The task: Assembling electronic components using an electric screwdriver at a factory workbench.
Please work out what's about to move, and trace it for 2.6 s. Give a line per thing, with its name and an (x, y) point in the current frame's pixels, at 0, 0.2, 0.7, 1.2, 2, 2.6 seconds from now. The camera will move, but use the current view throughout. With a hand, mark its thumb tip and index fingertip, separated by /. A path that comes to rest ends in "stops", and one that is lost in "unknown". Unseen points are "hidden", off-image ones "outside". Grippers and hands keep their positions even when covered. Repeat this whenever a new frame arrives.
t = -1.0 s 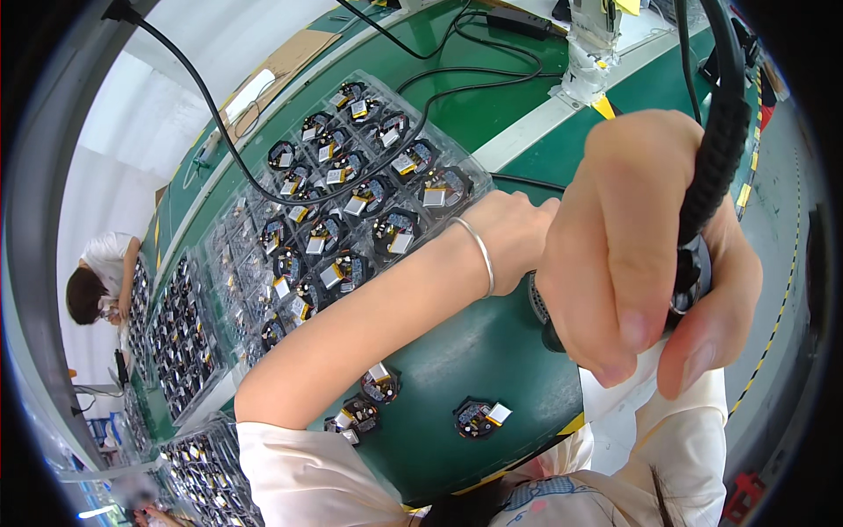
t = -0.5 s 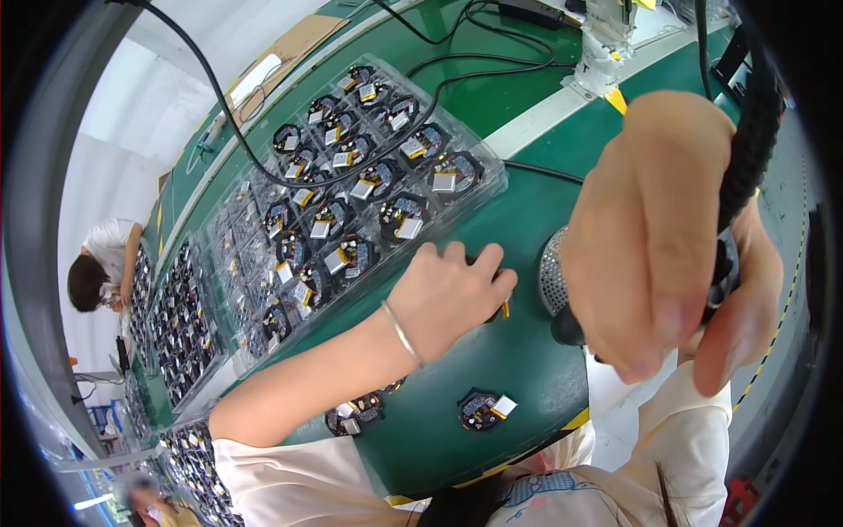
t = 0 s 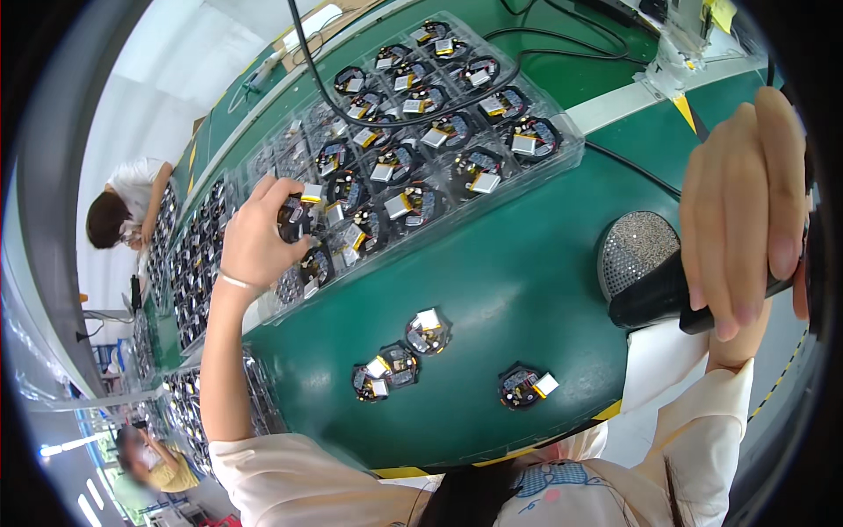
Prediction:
round black circuit module with silver battery: (298, 216) (274, 204) (279, 152) (276, 189) (290, 139) (282, 103)
black corded electric screwdriver: (682, 290) (682, 288) (685, 278) (685, 270) (686, 283) (683, 272)
left hand: (306, 232)/(304, 192) (296, 224)/(284, 184) (296, 175)/(288, 145) (297, 211)/(284, 177) (315, 158)/(293, 124) (308, 99)/(278, 97)
right hand: (782, 318)/(774, 292) (784, 289)/(779, 286) (786, 281)/(780, 283) (782, 270)/(778, 274) (789, 299)/(786, 299) (780, 315)/(775, 272)

